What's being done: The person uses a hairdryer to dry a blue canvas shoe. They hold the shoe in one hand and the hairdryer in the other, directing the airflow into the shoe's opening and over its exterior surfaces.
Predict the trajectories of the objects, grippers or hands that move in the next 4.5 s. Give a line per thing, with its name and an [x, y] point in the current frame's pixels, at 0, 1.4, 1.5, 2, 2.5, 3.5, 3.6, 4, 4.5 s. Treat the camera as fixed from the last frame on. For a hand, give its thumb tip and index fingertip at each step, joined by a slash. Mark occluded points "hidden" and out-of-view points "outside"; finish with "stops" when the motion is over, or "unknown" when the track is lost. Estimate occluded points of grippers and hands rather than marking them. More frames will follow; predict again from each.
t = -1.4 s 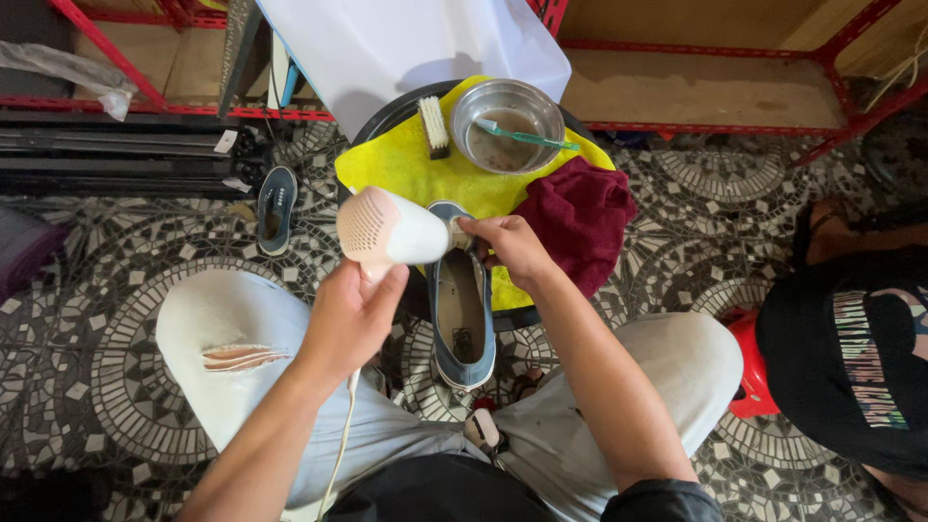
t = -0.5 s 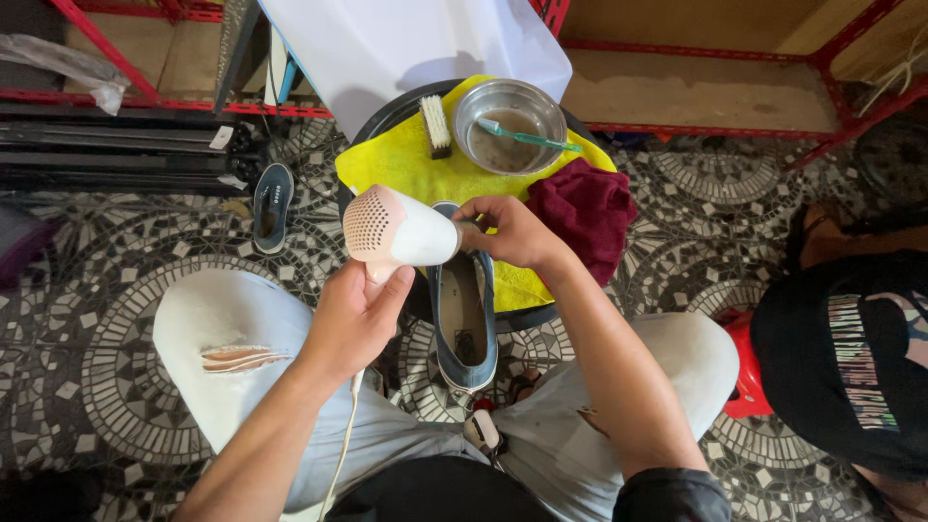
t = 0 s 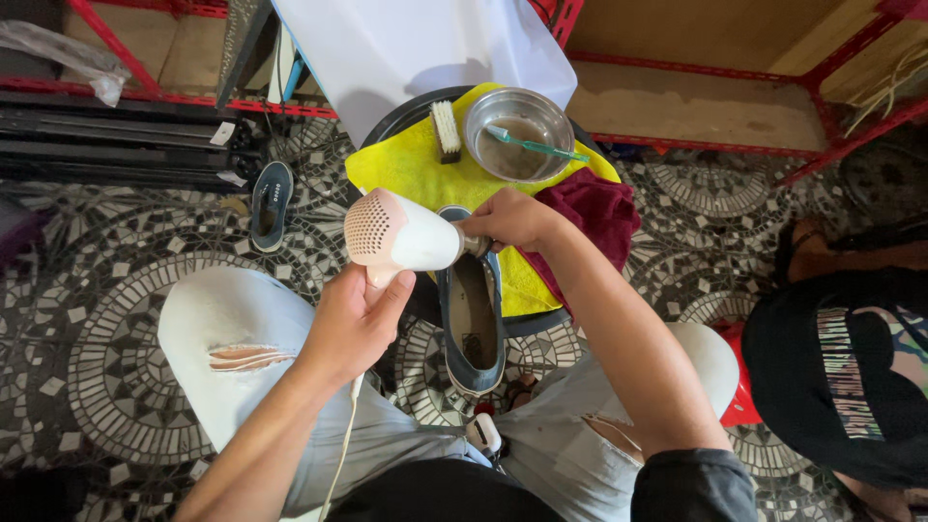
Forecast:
pink and white hairdryer: [399, 238] [431, 240] [426, 232] [434, 232] [434, 230] [440, 230] [436, 227] [427, 219] [425, 221]
left hand: [405, 266]/[388, 289] [443, 271]/[416, 270] [439, 259]/[407, 260] [446, 264]/[414, 268] [446, 265]/[415, 269] [453, 265]/[431, 289] [447, 260]/[420, 268] [442, 254]/[413, 273] [437, 255]/[415, 277]
right hand: [455, 226]/[466, 232] [485, 273]/[482, 266] [489, 274]/[485, 268] [486, 280]/[487, 269] stops

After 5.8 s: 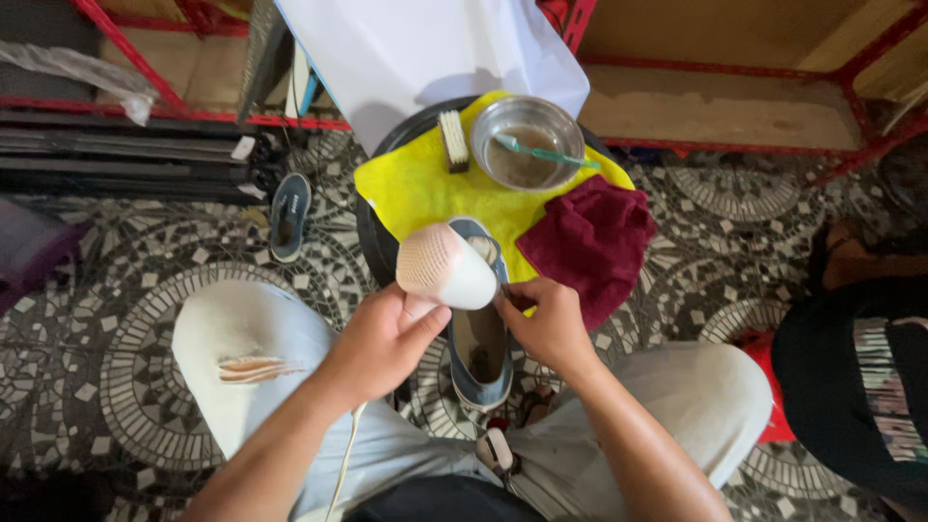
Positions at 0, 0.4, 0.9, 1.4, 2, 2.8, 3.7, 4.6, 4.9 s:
pink and white hairdryer: [441, 273] [426, 270] [440, 291] [431, 276] [425, 267] [434, 272] [432, 271] [453, 294] [459, 305]
left hand: [456, 302]/[427, 313] [442, 302]/[418, 311] [454, 318]/[422, 336] [445, 304]/[409, 322] [438, 296]/[411, 298] [450, 301]/[419, 313] [443, 304]/[417, 308] [460, 338]/[443, 341] [471, 353]/[451, 342]

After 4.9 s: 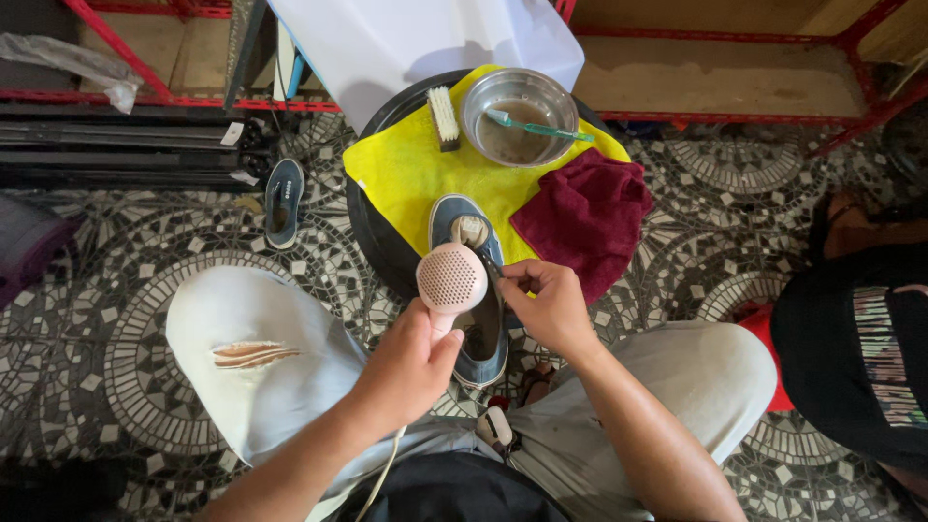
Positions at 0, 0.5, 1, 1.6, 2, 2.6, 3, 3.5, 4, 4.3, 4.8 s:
pink and white hairdryer: [451, 284] [466, 296] [468, 296] [475, 299] [477, 305] [479, 314] [478, 316] [476, 311] [475, 306] [472, 300] [446, 276]
left hand: [464, 332]/[444, 321] [468, 336]/[451, 328] [468, 335]/[452, 327] [463, 330]/[446, 321] [459, 339]/[440, 322] [444, 339]/[440, 316] [447, 342]/[430, 328] [446, 341]/[431, 322] [449, 335]/[432, 319] [448, 326]/[433, 317] [434, 325]/[434, 319]

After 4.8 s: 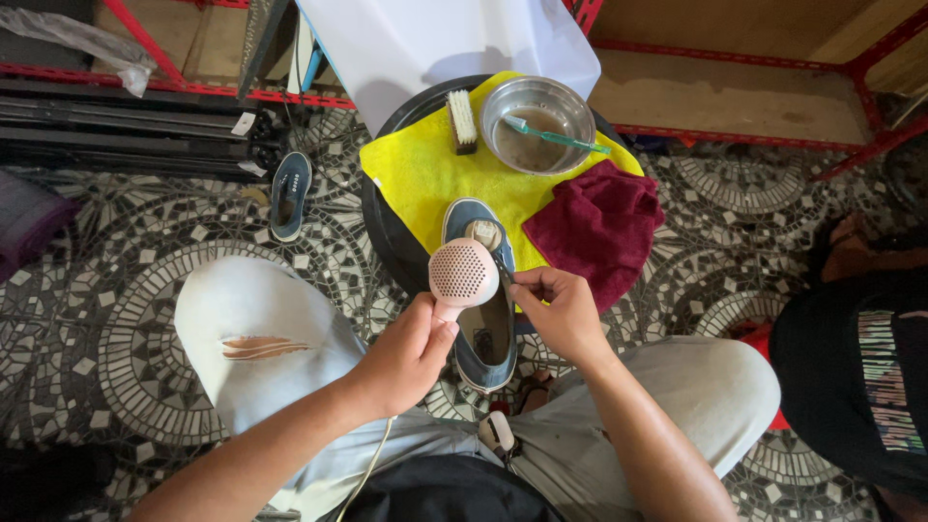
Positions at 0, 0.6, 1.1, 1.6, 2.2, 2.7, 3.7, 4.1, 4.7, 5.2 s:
pink and white hairdryer: [461, 278] [468, 285] [497, 331] [554, 369] [546, 371] [544, 368] [526, 341] [503, 313] [503, 321] [495, 329]
blue canvas shoe: [481, 294] [481, 295] [470, 294] [470, 294] [479, 294] [481, 288] [403, 234] [390, 239] [392, 240] [401, 242]
left hand: [448, 326]/[446, 320] [451, 335]/[448, 342] [472, 390]/[477, 358] [417, 287]/[442, 298] [462, 209]/[426, 258] [470, 206]/[439, 232] [329, 210]/[328, 158] [329, 231]/[315, 189] [340, 216]/[327, 201] [336, 236]/[373, 231]
right hand: [512, 289]/[510, 276] [512, 288]/[509, 280] [474, 414]/[457, 375] [516, 397]/[498, 381] [506, 398]/[492, 389] [508, 398]/[494, 388] [519, 380]/[475, 367] [506, 343]/[466, 354] [494, 377]/[450, 321] [469, 364]/[442, 375]

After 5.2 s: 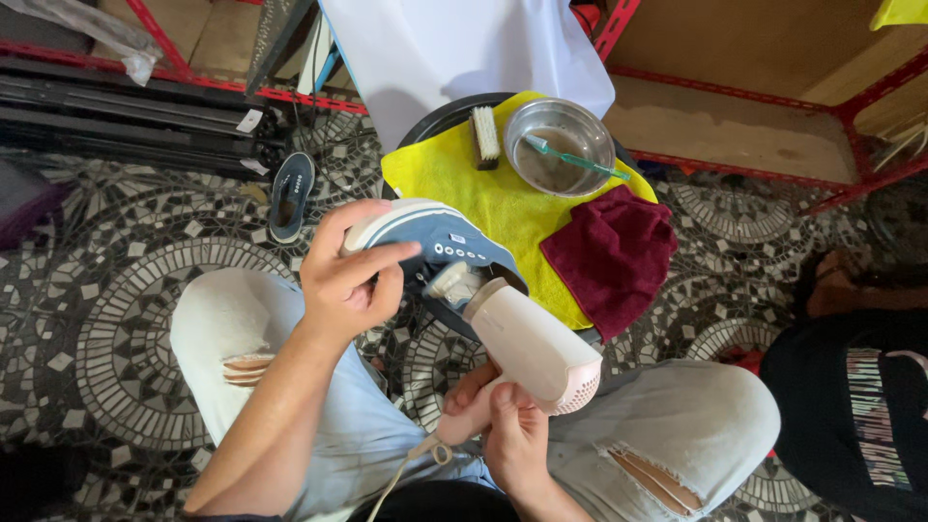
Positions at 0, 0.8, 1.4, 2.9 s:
pink and white hairdryer: [529, 352] [532, 345] [529, 336] [539, 323]
left hand: [376, 250]/[416, 248] [445, 299]/[407, 255] [434, 260]/[426, 257] [420, 288]/[417, 295]
right hand: [504, 388]/[471, 397] [545, 380]/[499, 392] [525, 352]/[499, 391] [541, 334]/[512, 371]

